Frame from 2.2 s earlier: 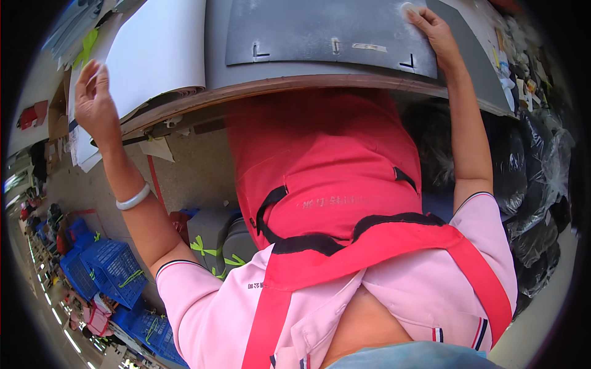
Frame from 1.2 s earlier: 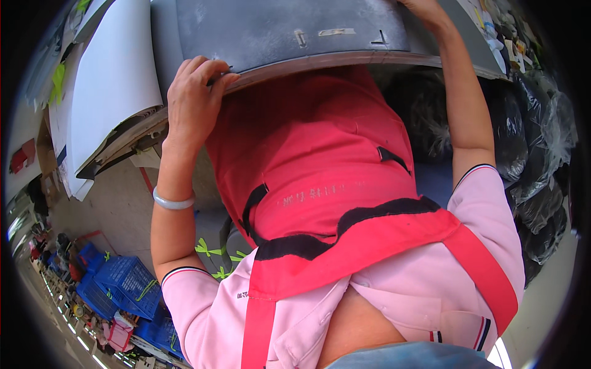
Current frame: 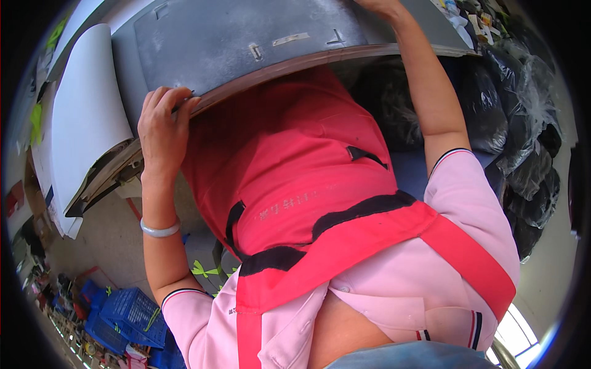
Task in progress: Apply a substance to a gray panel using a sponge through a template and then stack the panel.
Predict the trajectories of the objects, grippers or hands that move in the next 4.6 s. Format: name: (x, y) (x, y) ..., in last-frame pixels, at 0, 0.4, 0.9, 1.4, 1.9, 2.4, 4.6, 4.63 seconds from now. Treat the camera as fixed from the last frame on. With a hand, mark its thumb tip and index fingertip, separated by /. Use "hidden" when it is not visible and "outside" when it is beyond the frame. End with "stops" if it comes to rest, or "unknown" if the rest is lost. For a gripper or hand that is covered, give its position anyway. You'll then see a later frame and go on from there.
dark gray slotted template: (245, 32) (258, 24) (245, 29) stops
small round white applicator pad: hidden outside outside (342, 26) (339, 36) (348, 34) (161, 3) (161, 4)
left hand: (195, 97)/(187, 94) (265, 23)/(258, 20) (266, 17)/(256, 16) (266, 16)/(256, 17) (265, 16)/(256, 16) (265, 16)/(256, 16) (276, 18)/outside (276, 18)/outside
right hand: outside outside (349, 0)/outside (345, 28)/(339, 22) (343, 35)/(341, 31) (345, 34)/(344, 24) (160, 2)/outside (157, 3)/outside

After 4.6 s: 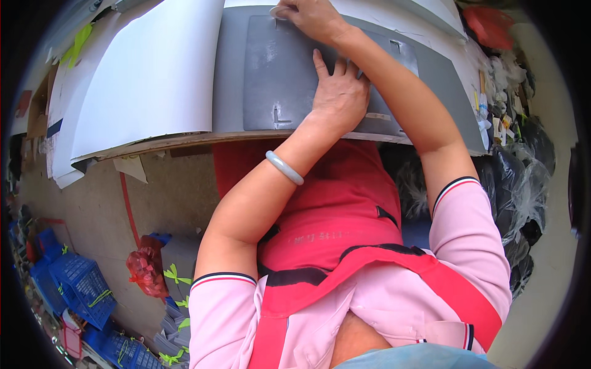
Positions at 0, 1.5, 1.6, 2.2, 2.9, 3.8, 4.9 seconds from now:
dark gray slotted template: (323, 76) (323, 76) (323, 76) (323, 76) (323, 76) (323, 76) (348, 38)
small round white applicator pad: (279, 12) (283, 112) (284, 112) (283, 108) (286, 100) (422, 70) (424, 54)
left hand: (366, 87)/(367, 64) (367, 86)/(364, 67) (368, 86)/(364, 67) (371, 88)/(368, 63) (371, 86)/(367, 63) (368, 82)/(364, 71) (349, 119)/(349, 113)
right hand: (278, 9)/(283, 9) (281, 98)/(280, 91) (284, 100)/(283, 93) (288, 103)/(284, 96) (292, 101)/(288, 92) (418, 70)/(419, 68) (428, 55)/(409, 49)

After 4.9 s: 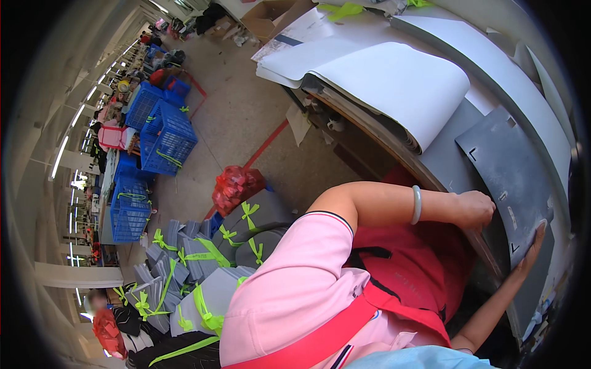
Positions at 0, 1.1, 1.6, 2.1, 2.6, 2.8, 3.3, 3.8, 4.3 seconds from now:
dark gray slotted template: (510, 175) (524, 184) (505, 197) (499, 195) (493, 191) (492, 195) (479, 193) stops
small round white applicator pad: (542, 224) (537, 253) (534, 246) (536, 238) (535, 231) (532, 229) (526, 228) hidden hidden
gray panel with white backing: (462, 166) (471, 189) (383, 74) (401, 89) stops
left hand: (475, 229)/(477, 226) (516, 133)/(515, 119) (311, 41)/(302, 39) (341, 52)/(324, 36) (462, 196)/(466, 187) (455, 193)/(461, 180) (450, 195)/(453, 189) stops
right hand: (544, 225)/(536, 214) (539, 255)/(537, 245) (534, 248)/(532, 240) (537, 240)/(535, 233) (536, 229)/(532, 229) (531, 229)/(527, 231) stops

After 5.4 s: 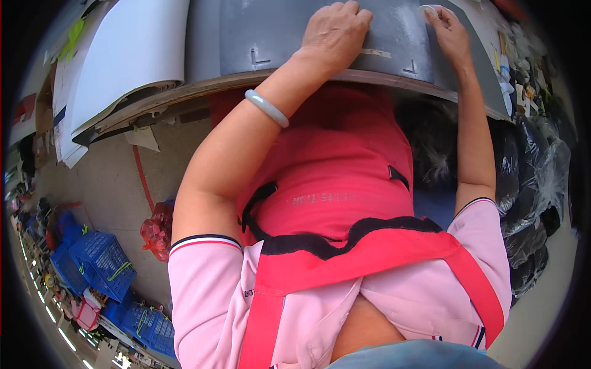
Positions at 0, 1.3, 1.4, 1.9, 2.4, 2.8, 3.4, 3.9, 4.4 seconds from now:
small round white applicator pad: (428, 13) (421, 70) (425, 45) outside outside outside outside outside (273, 31)
left hand: (365, 25)/(359, 23) (371, 23)/(372, 17) (359, 25)/(359, 15) (365, 33)/(364, 14) (365, 31)/(365, 13) (366, 31)/(366, 13) (373, 32)/(368, 12) (372, 32)/(366, 10) (374, 30)/(374, 13)
right hand: (425, 12)/(422, 13) (417, 61)/(418, 56) (421, 45)/(421, 45) outside outside outside outside outside (266, 21)/(271, 23)

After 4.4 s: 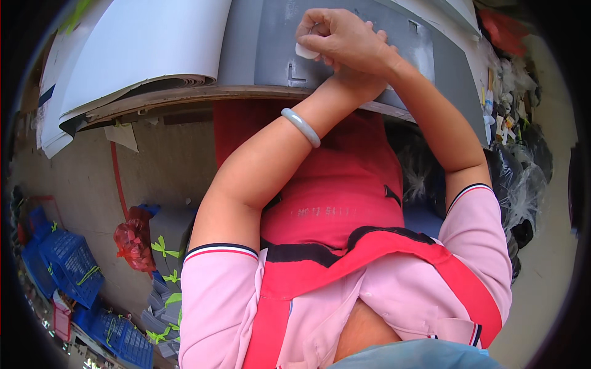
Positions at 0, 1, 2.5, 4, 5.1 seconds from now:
dark gray slotted template: (351, 46) (351, 46) (334, 38) (360, 19) (359, 20)
small round white applicator pad: (307, 49) (294, 69) hidden (439, 61) (430, 50)
gray panel with white backing: (360, 54) (360, 54) (360, 54) (364, 68) (113, 63)
left hand: (390, 64)/(392, 48) (389, 63)/(389, 45) (335, 89)/(337, 78) (391, 12)/(384, 8) (123, 117)/(121, 115)
right hand: (303, 37)/(305, 39) (298, 65)/(299, 55) (420, 34)/(416, 41) (438, 61)/(430, 53) (430, 50)/(421, 46)

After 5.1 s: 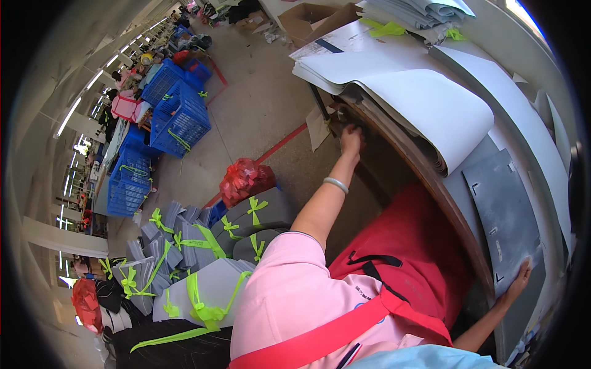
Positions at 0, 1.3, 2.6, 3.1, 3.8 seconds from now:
small round white applicator pad: (527, 264) (527, 251) stops
left hand: (358, 128)/(356, 125) (442, 256)/(445, 255) stops
right hand: (527, 263)/(524, 258) (527, 251)/(523, 253) stops

